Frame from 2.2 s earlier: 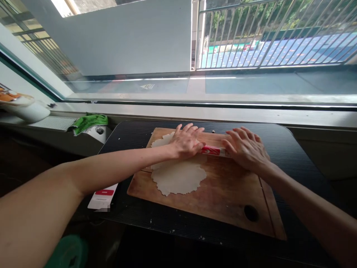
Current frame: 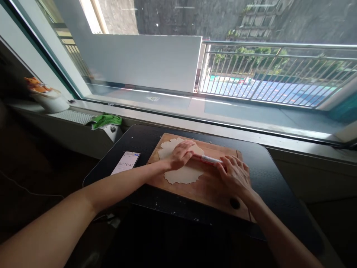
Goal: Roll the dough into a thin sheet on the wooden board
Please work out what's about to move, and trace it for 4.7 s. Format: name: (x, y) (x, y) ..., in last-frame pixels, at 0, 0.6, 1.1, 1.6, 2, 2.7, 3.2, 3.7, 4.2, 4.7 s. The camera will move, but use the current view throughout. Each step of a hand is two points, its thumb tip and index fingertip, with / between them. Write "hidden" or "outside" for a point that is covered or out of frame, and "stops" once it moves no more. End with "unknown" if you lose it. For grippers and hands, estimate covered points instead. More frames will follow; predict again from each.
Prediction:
wooden rolling pin with red label: (209, 160) (234, 157) (233, 157) (218, 171) (218, 177) (219, 160) (218, 160) (218, 158) (219, 157) (220, 156)
pale dough sheet: (181, 162) (184, 162) (194, 159) (186, 166) stops
left hand: (191, 149)/(194, 143) (187, 143)/(182, 139) (184, 144)/(183, 144) (164, 144)/(165, 144) (202, 165)/(201, 155) (203, 147)/(204, 138) (203, 145)/(202, 138) (203, 142)/(202, 135) (204, 138)/(201, 132) (203, 135)/(200, 128)
right hand: (219, 162)/(219, 157) (240, 168)/(239, 165) (239, 168)/(237, 162) (237, 181)/(229, 173) (222, 167)/(222, 161) (220, 153)/(221, 148) (220, 151)/(221, 148) (219, 146)/(221, 144) (219, 144)/(220, 141) (218, 141)/(221, 138)

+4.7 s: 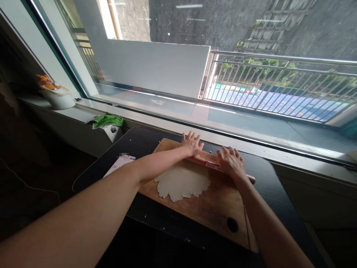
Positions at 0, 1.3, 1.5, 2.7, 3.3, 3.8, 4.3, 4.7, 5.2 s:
wooden rolling pin with red label: (219, 167) (218, 171) (220, 172) (215, 158) (218, 165) (191, 164) (190, 162) (188, 168) (188, 168)
left hand: (203, 143)/(201, 136) (201, 162)/(206, 151) (204, 158)/(205, 149) (203, 140)/(202, 133) (203, 158)/(203, 150) (177, 153)/(173, 156) (182, 143)/(181, 136) (180, 153)/(182, 145) (180, 154)/(181, 148)
right hand: (218, 151)/(222, 148) (220, 161)/(219, 160) (225, 163)/(222, 162) (221, 149)/(224, 146) (229, 154)/(227, 156) (207, 154)/(206, 159) (197, 151)/(199, 145) (192, 161)/(194, 153) (193, 160)/(196, 152)

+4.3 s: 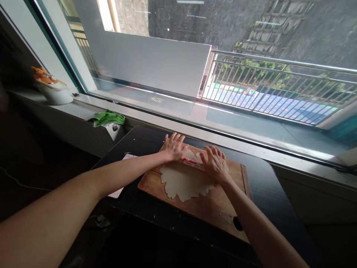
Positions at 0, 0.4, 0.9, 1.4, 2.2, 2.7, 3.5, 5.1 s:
wooden rolling pin with red label: (194, 164) (192, 169) (192, 169) (193, 167) (195, 162) (196, 157) (198, 154) (219, 168)
left hand: (186, 145)/(185, 137) (185, 155)/(186, 147) (185, 156)/(185, 150) (186, 153)/(186, 146) (184, 150)/(184, 145) (190, 144)/(188, 140) (190, 138)/(189, 132) (173, 152)/(170, 149)
right hand: (201, 153)/(203, 147) (197, 163)/(198, 155) (197, 162)/(200, 154) (199, 158)/(201, 152) (202, 156)/(203, 150) (202, 149)/(202, 146) (205, 142)/(207, 140) (221, 183)/(223, 182)

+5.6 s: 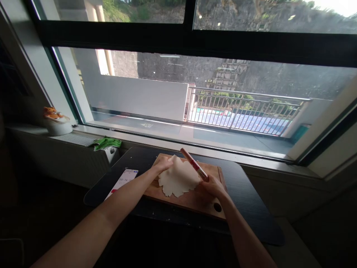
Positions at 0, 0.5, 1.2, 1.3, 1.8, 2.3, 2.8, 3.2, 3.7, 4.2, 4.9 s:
wooden rolling pin with red label: (198, 169) (198, 172) (197, 176) (197, 173) (198, 173) (197, 175) (187, 172) (183, 173) stops
pale dough sheet: (180, 177) (180, 185) stops
left hand: (172, 164)/(170, 164) (157, 176)/(158, 177) (186, 164)/(184, 158) (186, 161)/(184, 155) (186, 162)/(186, 156) (187, 164)/(187, 163) (175, 164)/(176, 165) (175, 165)/(174, 158) (174, 164)/(175, 158) (173, 160)/(173, 154) (174, 162)/(174, 158)

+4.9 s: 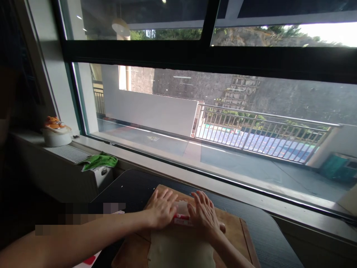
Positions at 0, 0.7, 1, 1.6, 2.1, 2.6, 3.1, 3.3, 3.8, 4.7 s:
wooden rolling pin with red label: (188, 220) (188, 212) (189, 220) (189, 209) (189, 208) (189, 206) (188, 204) stops
left hand: (176, 202)/(177, 193) (177, 195)/(177, 184) (178, 200)/(177, 188) (177, 194)/(176, 184) (176, 190)/(174, 181) (176, 189)/(174, 180) (175, 187)/(175, 179) (174, 186)/(174, 179) (175, 187)/(174, 178) (174, 185)/(173, 176)
right hand: (191, 202)/(191, 191) (192, 192)/(195, 184) (192, 198)/(194, 189) (192, 196)/(194, 189) (193, 191)/(195, 186) (192, 189)/(194, 185) stops

